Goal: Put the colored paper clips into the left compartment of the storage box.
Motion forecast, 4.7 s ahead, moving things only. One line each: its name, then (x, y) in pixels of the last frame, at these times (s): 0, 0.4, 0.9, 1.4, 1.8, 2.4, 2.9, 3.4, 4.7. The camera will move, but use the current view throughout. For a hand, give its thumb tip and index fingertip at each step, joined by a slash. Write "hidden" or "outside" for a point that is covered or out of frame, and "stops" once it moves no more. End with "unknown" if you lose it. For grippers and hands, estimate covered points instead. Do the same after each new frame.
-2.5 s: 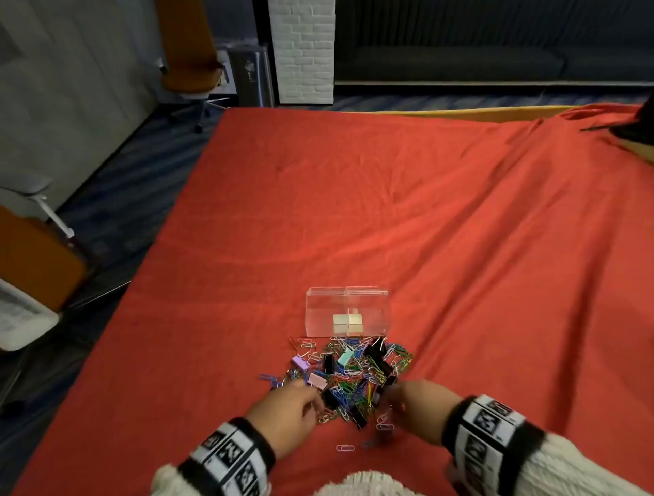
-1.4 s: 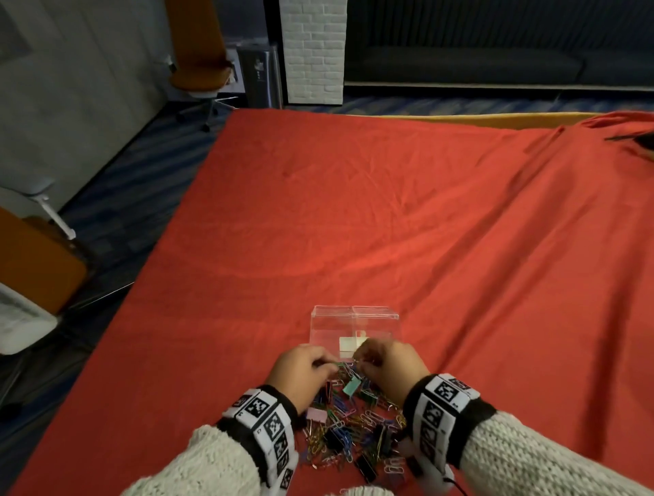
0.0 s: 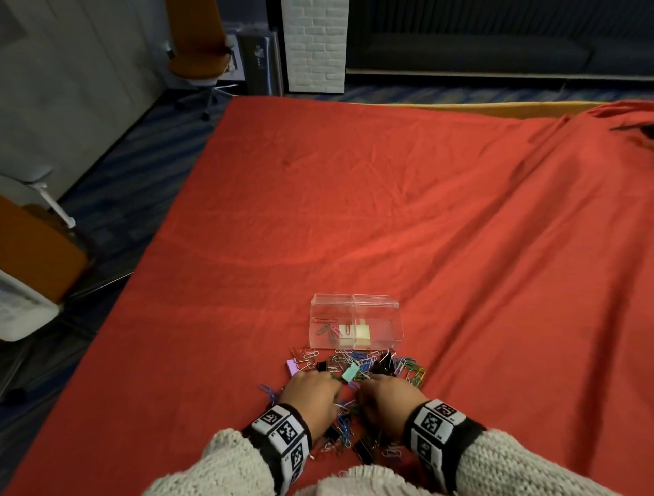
tangled bunch of colored paper clips: hidden hidden hidden hidden hidden (345, 328) (338, 302) (338, 299) hidden
left hand: (336, 397)/(335, 395) (333, 347)/(330, 351) (325, 317)/(324, 314) (335, 395)/(338, 375) (338, 391)/(337, 391) (332, 315)/(331, 313) (324, 310)/(334, 298) (327, 300)/(326, 299) (330, 335)/(331, 332)
right hand: (364, 399)/(360, 396) (359, 344)/(355, 347) (346, 319)/(345, 319) (360, 389)/(361, 374) (359, 393)/(359, 386) (355, 320)/(347, 311) (345, 292)/(343, 280) (362, 304)/(353, 296) (347, 341)/(350, 339)

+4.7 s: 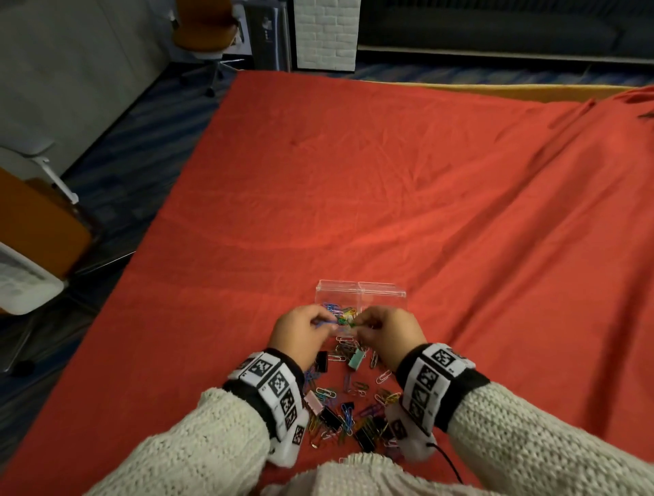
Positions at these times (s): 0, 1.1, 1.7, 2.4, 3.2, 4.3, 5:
left hand: (335, 323)/(336, 320) (308, 380)/(298, 374) (297, 367)/(313, 364) (328, 300)/(332, 291) (305, 371)/(322, 364) (305, 383)/(319, 378) (321, 325)/(332, 317)
right hand: (352, 330)/(355, 328) (359, 372)/(356, 367) (359, 368)/(351, 366) (347, 295)/(345, 289) (346, 381)/(343, 374) (333, 397)/(324, 379) (348, 322)/(349, 322)

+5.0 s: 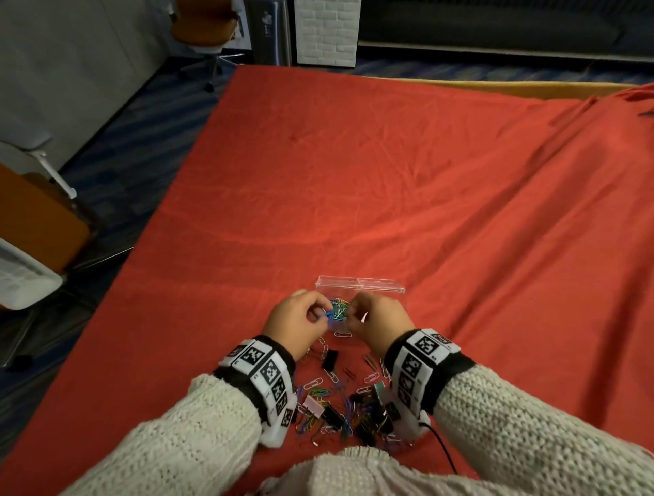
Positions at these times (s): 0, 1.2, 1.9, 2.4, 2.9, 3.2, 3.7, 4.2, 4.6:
left hand: (321, 321)/(332, 313) (319, 379)/(329, 378) (325, 313)/(327, 302) (318, 419)/(332, 397) (308, 403)/(322, 405) (310, 401)/(325, 396) (316, 364)/(322, 357) (327, 305)/(328, 296) (346, 327)/(341, 308)
right hand: (348, 317)/(348, 317) (348, 371)/(347, 371) (344, 310)/(346, 299) (351, 405)/(340, 385) (355, 410)/(354, 389) (344, 422)/(343, 380) (352, 380)/(350, 386) (348, 303)/(350, 304) (343, 304)/(344, 304)

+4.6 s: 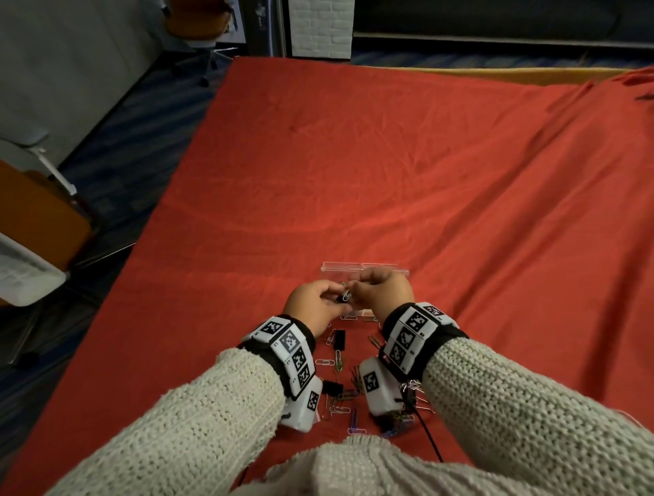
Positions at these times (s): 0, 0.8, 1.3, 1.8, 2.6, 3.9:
small black binder clip: (345, 297) (331, 369) hidden hidden hidden hidden
left hand: (352, 308)/(347, 290) (336, 386)/(340, 364) (346, 383)/(344, 377) (342, 293)/(339, 294) (300, 381)/(308, 359) (335, 284)/(337, 278)
right hand: (350, 286)/(350, 285) (357, 400)/(346, 363) (363, 374)/(355, 369) (355, 285)/(349, 280) (393, 396)/(377, 358) (346, 285)/(353, 284)

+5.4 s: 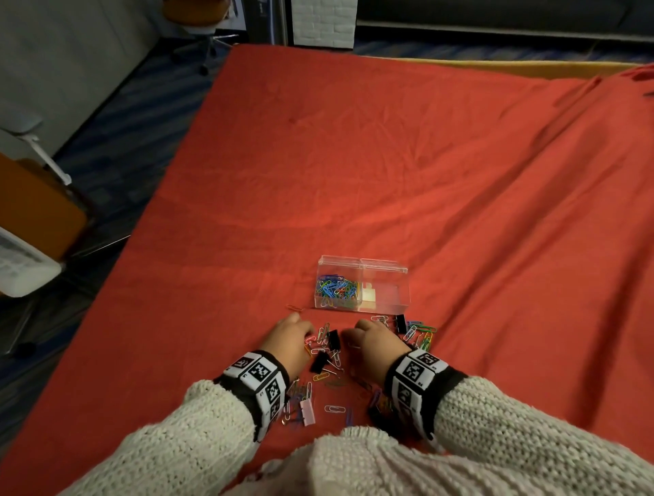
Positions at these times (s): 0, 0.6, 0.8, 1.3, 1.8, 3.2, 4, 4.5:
left hand: (306, 347)/(316, 329) (306, 365)/(305, 364) (303, 366)/(304, 358) (328, 278)/(331, 278) (289, 405)/(312, 385) (332, 296)/(331, 290) (347, 386)/(357, 380) (346, 396)/(354, 385)
right hand: (350, 362)/(342, 335) (362, 371)/(358, 366) (359, 347)/(356, 346) (348, 272)/(346, 271) (390, 396)/(371, 377) (357, 298)/(358, 294) (408, 381)/(394, 372) (403, 372)/(397, 362)

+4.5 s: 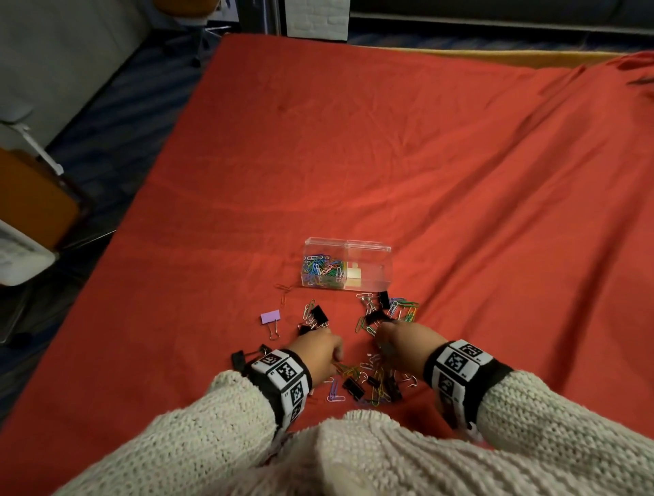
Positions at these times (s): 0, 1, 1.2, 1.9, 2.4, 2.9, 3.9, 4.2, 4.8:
left hand: (331, 367)/(339, 357) (324, 306)/(326, 302) (319, 265)/(321, 259) (340, 368)/(350, 347) (326, 367)/(334, 366) (322, 281)/(326, 277) (341, 381)/(346, 367) (337, 381)/(337, 373) (334, 386)/(335, 374)
right hand: (384, 343)/(380, 335) (358, 298)/(347, 296) (350, 266)/(340, 262) (382, 362)/(363, 346) (376, 360)/(369, 353) (349, 279)/(344, 277) (358, 387)/(358, 377) (375, 348)/(369, 354) (365, 392)/(379, 348)

